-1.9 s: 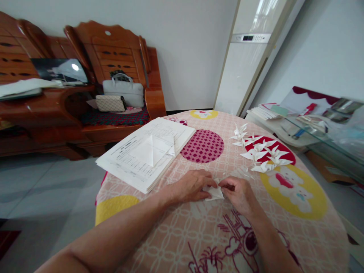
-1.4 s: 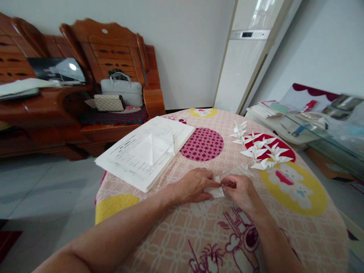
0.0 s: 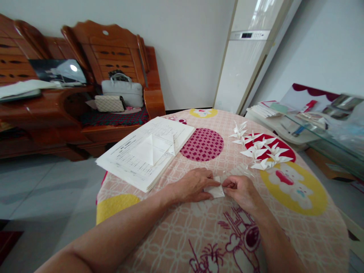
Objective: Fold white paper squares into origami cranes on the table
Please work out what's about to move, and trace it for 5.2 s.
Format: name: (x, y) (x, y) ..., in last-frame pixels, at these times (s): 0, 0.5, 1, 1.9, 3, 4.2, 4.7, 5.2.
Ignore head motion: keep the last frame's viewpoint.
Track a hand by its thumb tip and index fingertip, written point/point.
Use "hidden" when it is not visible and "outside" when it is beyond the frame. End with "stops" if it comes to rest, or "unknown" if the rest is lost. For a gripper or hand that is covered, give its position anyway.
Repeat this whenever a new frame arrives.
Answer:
white folded origami paper: (217, 190) (216, 190) (217, 189) (218, 189) (219, 187) (219, 185) (211, 185) (210, 185)
left hand: (213, 199)/(221, 186) (213, 200)/(221, 186) (218, 199)/(222, 186) (217, 195)/(222, 186) (213, 195)/(211, 195) (213, 193)/(212, 192) (205, 184)/(207, 186) (203, 181)/(208, 180)
right hand: (227, 190)/(223, 190) (227, 193)/(225, 195) (227, 191)/(226, 195) (227, 190)/(226, 195) (226, 190)/(226, 194) (220, 192)/(223, 197) (215, 192)/(210, 198) (216, 197)/(210, 203)

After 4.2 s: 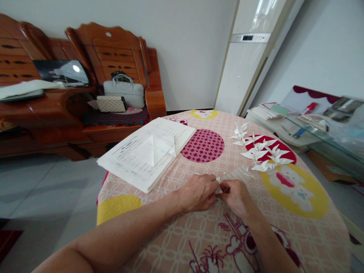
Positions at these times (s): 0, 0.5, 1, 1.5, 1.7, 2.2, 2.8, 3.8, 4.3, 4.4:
white folded origami paper: (219, 187) (211, 186) (211, 186) (211, 186) (211, 185) (213, 187) (212, 187) (211, 185) (215, 182) (214, 181)
left hand: (213, 195)/(212, 193) (206, 185)/(208, 187) (203, 182)/(208, 181) (203, 183)/(213, 184) (205, 184)/(214, 185) (205, 184)/(212, 184) (203, 186)/(212, 183) (219, 184)/(210, 181) (215, 186)/(214, 180) (213, 186)/(215, 177)
right hand: (220, 193)/(223, 198) (215, 194)/(210, 200) (216, 199)/(210, 204) (214, 199)/(207, 198) (215, 198)/(207, 197) (214, 198)/(208, 198) (215, 197)/(208, 200) (211, 194)/(206, 196) (214, 196)/(207, 199) (215, 196)/(207, 199)

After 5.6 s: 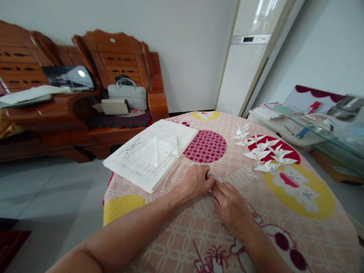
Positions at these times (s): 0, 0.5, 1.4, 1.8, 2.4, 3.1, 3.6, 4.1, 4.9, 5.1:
left hand: (210, 176)/(207, 181) (208, 173)/(209, 177) (213, 172)/(209, 178) (216, 183)/(207, 182) (210, 180)/(211, 176) (214, 168)/(210, 180) (206, 167)/(206, 170) (206, 181)/(209, 174) (213, 174)/(214, 175) (223, 188)/(219, 177)
right hand: (215, 196)/(207, 186) (217, 194)/(214, 200) (216, 188)/(215, 195) (215, 186)/(212, 188) (216, 186)/(213, 182) (217, 190)/(214, 193) (220, 190)/(220, 195) (217, 192)/(213, 194) (218, 195)/(213, 201) (216, 194)/(212, 196)

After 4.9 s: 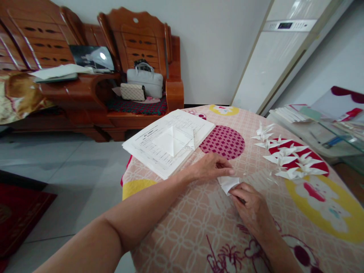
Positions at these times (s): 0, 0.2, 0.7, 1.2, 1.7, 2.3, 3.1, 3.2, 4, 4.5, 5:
left hand: (233, 172)/(232, 173) (244, 189)/(237, 177) (231, 173)/(234, 172) (229, 172)/(232, 172) (228, 175)/(232, 180) (227, 182)/(231, 180) (228, 181)/(228, 180) (228, 181)/(226, 183) (217, 180)/(230, 186) (220, 182)/(239, 172) (227, 185)/(237, 162)
right hand: (233, 194)/(228, 199) (232, 193)/(226, 194) (238, 196)/(230, 198) (239, 192)/(230, 186) (239, 193)/(233, 196) (238, 192)/(233, 193) (238, 192)/(234, 195) (237, 192)/(234, 195) (237, 195)/(235, 201) (236, 196)/(233, 201) (234, 194)/(229, 196)

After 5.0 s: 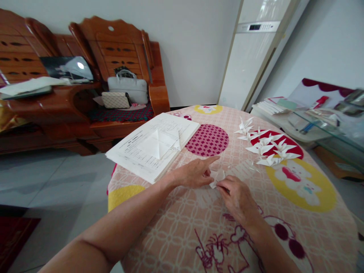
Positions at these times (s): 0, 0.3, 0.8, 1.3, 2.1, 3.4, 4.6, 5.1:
white folded origami paper: (217, 178) (217, 177) (216, 179) (214, 179) (216, 179) (215, 180) (222, 179) (227, 180)
left hand: (212, 180)/(220, 157) (216, 178)/(218, 158) (208, 174)/(217, 159) (212, 174)/(217, 165) (210, 177)/(218, 166) (211, 175)/(213, 171) (221, 176)/(224, 176) (226, 179)/(226, 176)
right hand: (220, 187)/(216, 190) (219, 186)/(215, 190) (218, 182)/(217, 189) (220, 184)/(216, 186) (225, 184)/(222, 178) (222, 185)/(217, 180) (230, 183)/(227, 183) (233, 187)/(231, 191)

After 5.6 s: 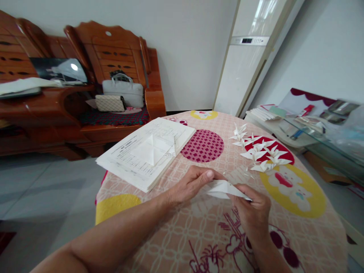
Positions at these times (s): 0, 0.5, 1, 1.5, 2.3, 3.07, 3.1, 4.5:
white folded origami paper: (225, 190) (223, 196) (225, 203) (225, 205) (224, 204) (221, 198) (220, 198) (221, 205)
left hand: (219, 180)/(227, 185) (223, 187)/(225, 190) (222, 190)/(225, 193) (223, 191)/(226, 194) (221, 192)/(225, 195) (219, 187)/(221, 191) (219, 186)/(220, 191) (218, 189)/(220, 195)
right hand: (229, 191)/(230, 198) (225, 192)/(225, 198) (227, 196)/(224, 200) (227, 200)/(225, 200) (228, 202)/(224, 203) (225, 195)/(224, 194) (226, 194)/(225, 192) (229, 198)/(223, 191)

